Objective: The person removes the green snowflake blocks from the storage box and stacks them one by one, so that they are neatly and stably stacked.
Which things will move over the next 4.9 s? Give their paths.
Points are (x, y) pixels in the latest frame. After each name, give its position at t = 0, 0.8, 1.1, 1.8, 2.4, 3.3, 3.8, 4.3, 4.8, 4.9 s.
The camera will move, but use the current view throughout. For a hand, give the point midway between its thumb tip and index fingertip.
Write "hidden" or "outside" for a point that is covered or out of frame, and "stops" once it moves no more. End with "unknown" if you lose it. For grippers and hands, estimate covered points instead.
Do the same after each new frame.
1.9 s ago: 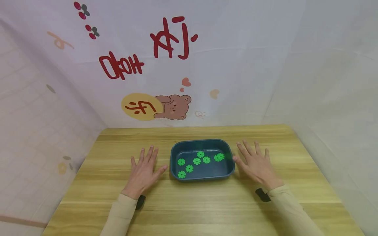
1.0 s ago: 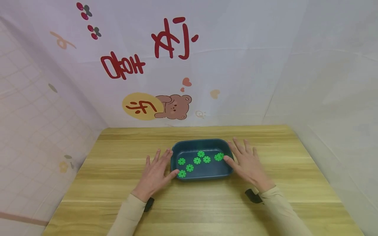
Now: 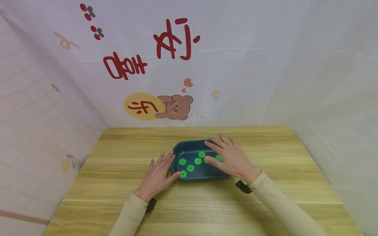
green snowflake block: (182, 162) (182, 162) (182, 162) (182, 162) (182, 162) (183, 163) (185, 155) (189, 149) (195, 152) (197, 153)
right hand: (206, 151) (191, 151) (187, 155) (181, 163) (181, 163) (182, 164) (184, 157) (189, 152) (195, 154) (197, 155)

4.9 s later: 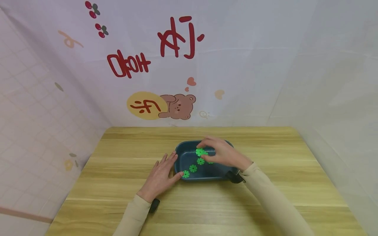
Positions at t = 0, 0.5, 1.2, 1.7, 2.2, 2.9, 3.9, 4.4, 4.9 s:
green snowflake block: (200, 152) (212, 156) (230, 159) (242, 163) (248, 167) (249, 170) stops
right hand: (200, 155) (211, 159) (230, 161) (243, 166) (250, 169) (249, 172) (249, 173) (248, 166) (235, 162)

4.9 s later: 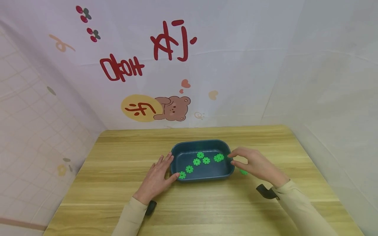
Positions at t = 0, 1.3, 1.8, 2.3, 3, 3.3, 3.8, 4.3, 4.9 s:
green snowflake block: (182, 175) (182, 175) (182, 175) (182, 175) (181, 175) (182, 174) (184, 167) (187, 158) (194, 155)
right hand: (231, 162) (191, 164) (184, 168) (182, 174) (182, 177) (183, 175) (183, 169) (187, 160) (194, 158)

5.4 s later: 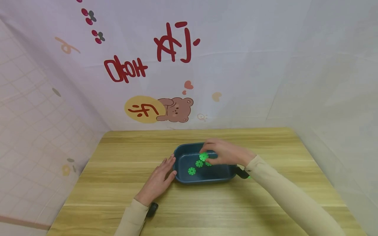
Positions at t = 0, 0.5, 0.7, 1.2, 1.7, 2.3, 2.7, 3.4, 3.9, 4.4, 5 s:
green snowflake block: (204, 157) (211, 158) (213, 157) (222, 160) (231, 162) (241, 165) (247, 167) (248, 171) stops
right hand: (204, 160) (211, 160) (213, 160) (222, 162) (232, 165) (243, 167) (249, 170) (251, 173) stops

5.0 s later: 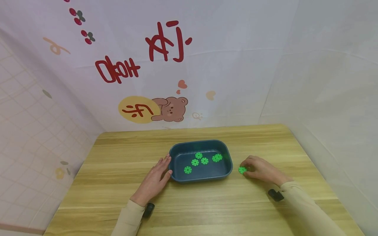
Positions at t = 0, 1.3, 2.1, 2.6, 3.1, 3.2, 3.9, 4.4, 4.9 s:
right hand: (243, 172) (231, 164) (202, 165) (193, 162) (188, 162) (186, 163) (185, 170) (187, 172) (187, 173)

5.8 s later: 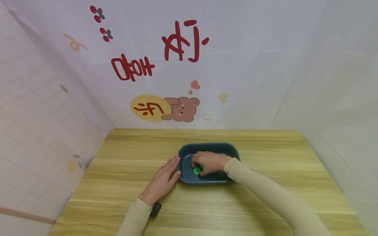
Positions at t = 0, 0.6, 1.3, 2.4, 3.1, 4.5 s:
green snowflake block: (197, 171) (196, 170) (197, 160) (206, 156) (219, 157) (244, 166)
right hand: (197, 173) (196, 172) (197, 162) (207, 158) (219, 160) (245, 170)

